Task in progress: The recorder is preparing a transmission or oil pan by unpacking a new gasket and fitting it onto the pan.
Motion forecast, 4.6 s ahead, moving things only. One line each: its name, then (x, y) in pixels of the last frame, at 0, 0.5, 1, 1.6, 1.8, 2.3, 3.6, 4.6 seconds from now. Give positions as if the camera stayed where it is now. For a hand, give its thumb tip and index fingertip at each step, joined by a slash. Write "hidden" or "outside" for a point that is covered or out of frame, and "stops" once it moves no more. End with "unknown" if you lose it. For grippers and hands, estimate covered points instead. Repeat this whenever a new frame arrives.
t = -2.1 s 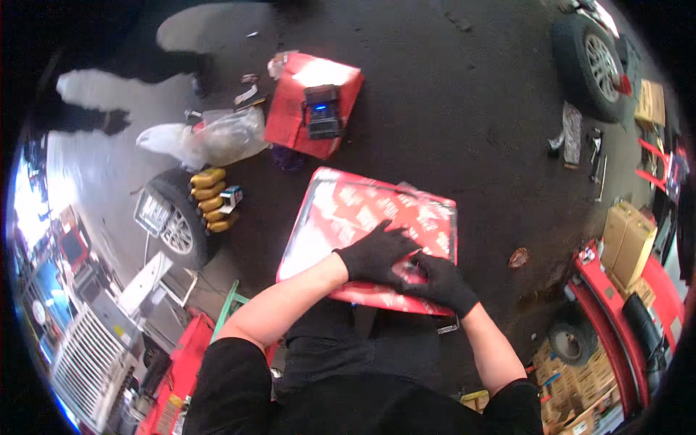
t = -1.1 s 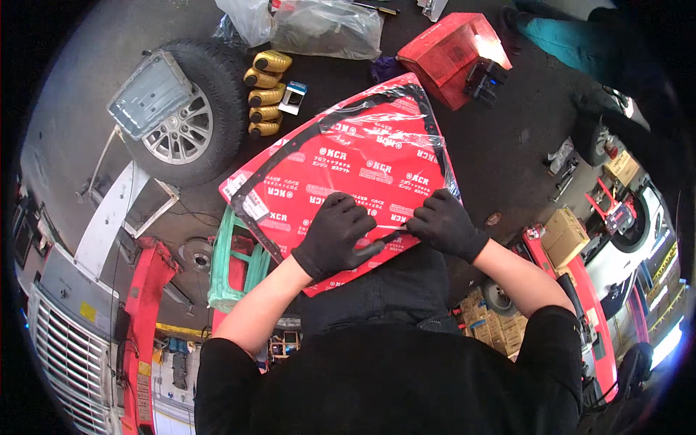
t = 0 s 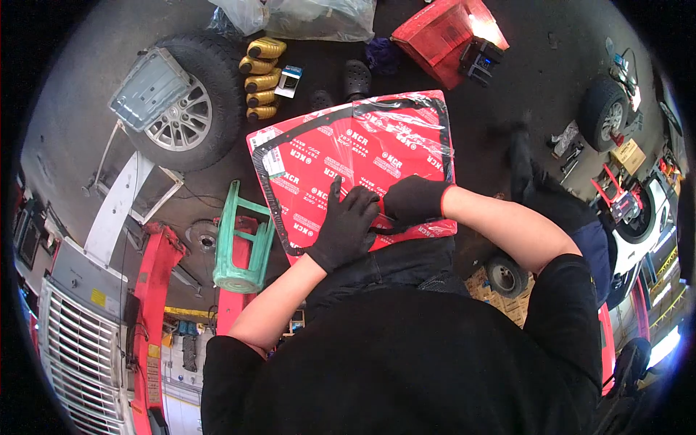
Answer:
red plastic-wrapped gasket package: (355, 174) (373, 168) (420, 149) (438, 168) (446, 172) (406, 166) (397, 168) (302, 169)
black rubber pan gasket: (355, 174) (365, 146) (412, 136) (453, 159) (465, 161) (430, 141) (412, 133) (631, 140)
left hand: (372, 235)/(374, 208) (378, 226)/(376, 198) (390, 198)/(385, 176) (352, 121)/(340, 108) (370, 123)/(369, 119) (317, 138)/(317, 131) (295, 162)/(299, 161) (231, 198)/(235, 207)
right hand: (400, 221)/(403, 217) (413, 132)/(417, 142) (446, 224)/(452, 217) (431, 247)/(453, 251) (438, 251)/(447, 253) (434, 171)/(432, 148) (412, 155)/(411, 153) (641, 212)/(641, 197)

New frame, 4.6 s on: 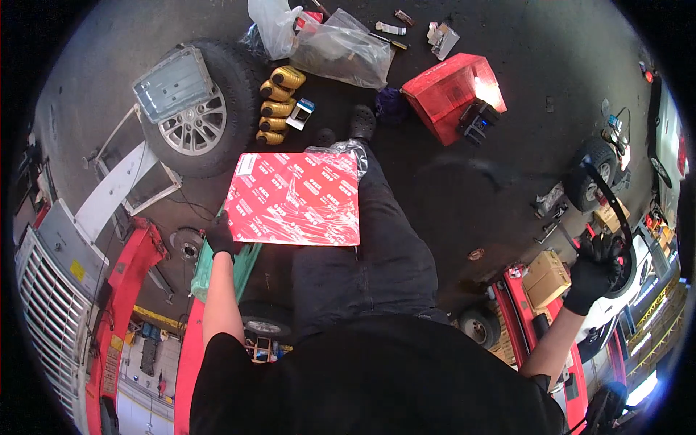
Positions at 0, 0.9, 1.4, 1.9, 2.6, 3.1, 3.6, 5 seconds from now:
red plastic-wrapped gasket package: (296, 199) (383, 6) outside stops
black rubber pan gasket: (604, 196) (443, 204) (452, 174) (402, 177) (420, 122) (412, 97) (395, 14) hidden
silver metal oil pan: (174, 84) (174, 84) (174, 84) (174, 84) (177, 86) (177, 87) (109, 97) hidden
left hand: (227, 211)/(229, 221) (309, 31)/(305, 33) (298, 176)/(295, 179) (266, 178)/(269, 179) (206, 110)/(215, 111) (201, 102)/(205, 101) (126, 113)/(132, 105) (120, 7)/outside
right hand: (609, 260)/(609, 247) (489, 245)/(482, 238) (458, 213)/(455, 205) (424, 203)/(429, 194) (435, 149)/(435, 148) (439, 123)/(437, 122) (419, 14)/(417, 15) unknown

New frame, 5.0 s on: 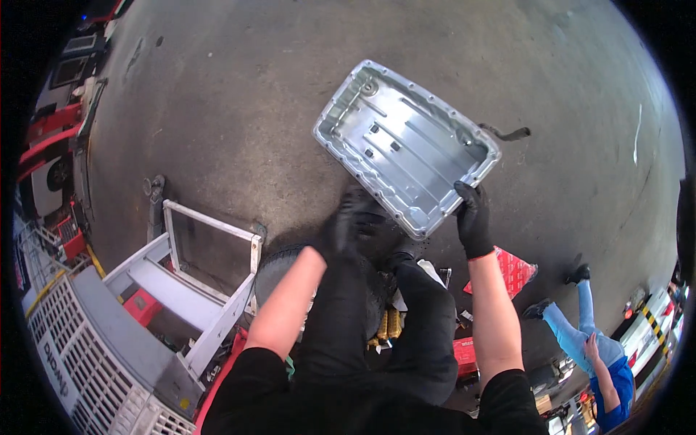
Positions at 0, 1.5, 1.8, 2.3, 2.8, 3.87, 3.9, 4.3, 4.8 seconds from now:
black rubber pan gasket: hidden hidden hidden hidden (484, 233) (343, 224) (333, 216) (349, 158) (389, 178)
silver metal oil pan: (405, 147) (450, 145) (410, 169) (400, 164) (399, 164) stops
left hand: (351, 194)/(377, 203) (312, 133)/(312, 123) (310, 70)/(328, 66) (325, 115)/(340, 94) (332, 130)/(345, 109) (368, 50)/(454, 55) (333, 85)/(407, 89) (423, 163)/(418, 156) (318, 132)/(322, 129)
right hand: (460, 186)/(460, 177) (477, 230)/(485, 213) (450, 218)/(445, 208) (449, 212)/(448, 199) (511, 246)/(508, 234) (452, 313)/(479, 279) (438, 309)/(462, 271) (409, 197)/(436, 164) (481, 234)/(476, 216)

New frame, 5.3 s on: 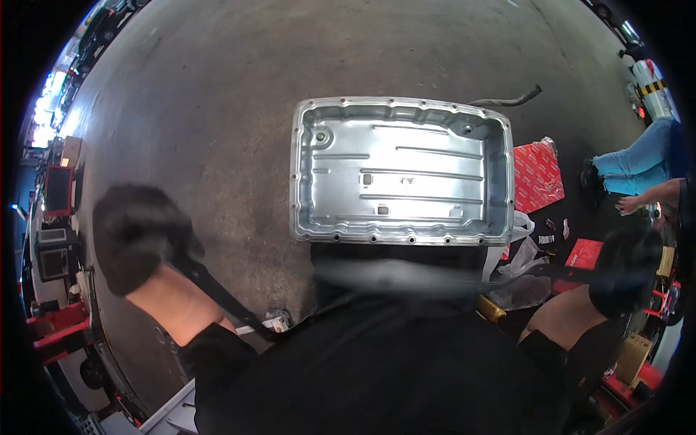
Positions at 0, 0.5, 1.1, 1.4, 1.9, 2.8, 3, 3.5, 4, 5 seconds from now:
black rubber pan gasket: (391, 283) (415, 190) (422, 185) (423, 173) (413, 172) (429, 185) (431, 186) (409, 174) (404, 173) (403, 179)
left hand: (174, 249)/(183, 216) (299, 110)/(300, 113) (329, 144)/(319, 134) (292, 136)/(290, 131) (293, 114)/(290, 118) (300, 120)/(292, 110) (296, 116)/(290, 114) (291, 96)/(290, 97) (290, 104)/(289, 102) (295, 104)/(293, 106)
right hand: (637, 231)/(623, 205) (526, 152)/(519, 140) (527, 150)/(520, 146) (539, 151)/(531, 147) (514, 131)/(512, 134) (529, 225)/(523, 220) (532, 219)/(526, 215) (507, 213)/(514, 217) (491, 139)/(498, 116) (497, 136)/(509, 131)

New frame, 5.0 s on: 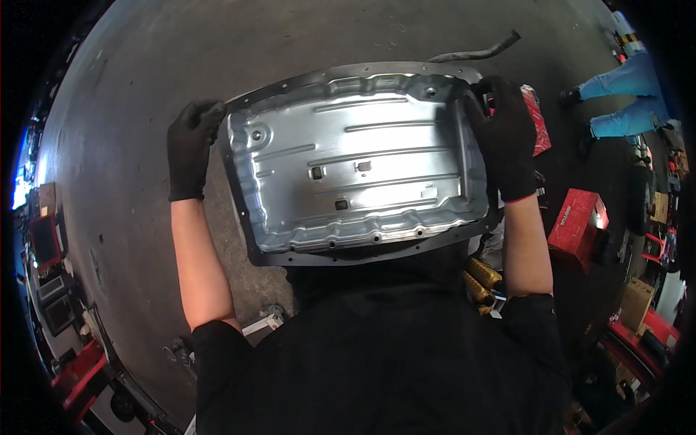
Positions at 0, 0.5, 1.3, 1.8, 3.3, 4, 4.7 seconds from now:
black rubber pan gasket: (359, 166) (361, 167) (360, 172) (356, 165) (368, 163) (375, 158) (355, 156)
left hand: (222, 107)/(223, 108) (221, 106)/(219, 98) (236, 122)/(219, 101) (236, 249)/(255, 254) (244, 253)/(247, 265) (244, 198)/(224, 183) (250, 195)/(225, 187)
right hand: (469, 96)/(483, 89) (467, 100)/(483, 88) (468, 112)/(486, 98) (522, 174)/(526, 160) (502, 208)/(507, 205) (479, 155)/(497, 143) (486, 144)/(499, 132)

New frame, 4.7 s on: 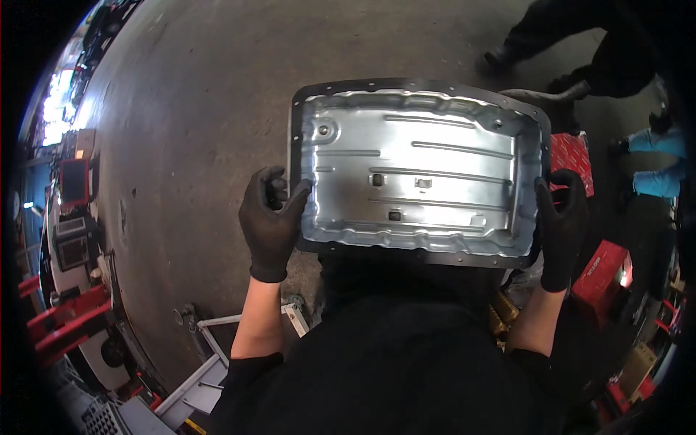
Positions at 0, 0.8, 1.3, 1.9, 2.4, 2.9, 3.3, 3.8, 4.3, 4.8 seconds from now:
black rubber pan gasket: (419, 172) (412, 167) (409, 167) (407, 169) (408, 169) (417, 173) (414, 144) (432, 158) (421, 164) (422, 157)
left hand: (306, 187)/(282, 173) (321, 185)/(292, 166) (316, 193)/(288, 175) (306, 157)/(293, 145) (306, 161)/(295, 148) (299, 112)/(296, 105) (241, 86)/(247, 85) (245, 188)/(242, 172) (280, 221)/(285, 203) (318, 140)/(294, 129)
right hand: (540, 184)/(554, 175) (549, 170)/(556, 163) (549, 166)/(556, 161) (550, 157)/(556, 148) (549, 155)/(554, 145) (548, 140)/(553, 130) (597, 146)/(597, 126) (593, 224)/(596, 198) (553, 234)/(550, 222) (541, 130)/(551, 116)

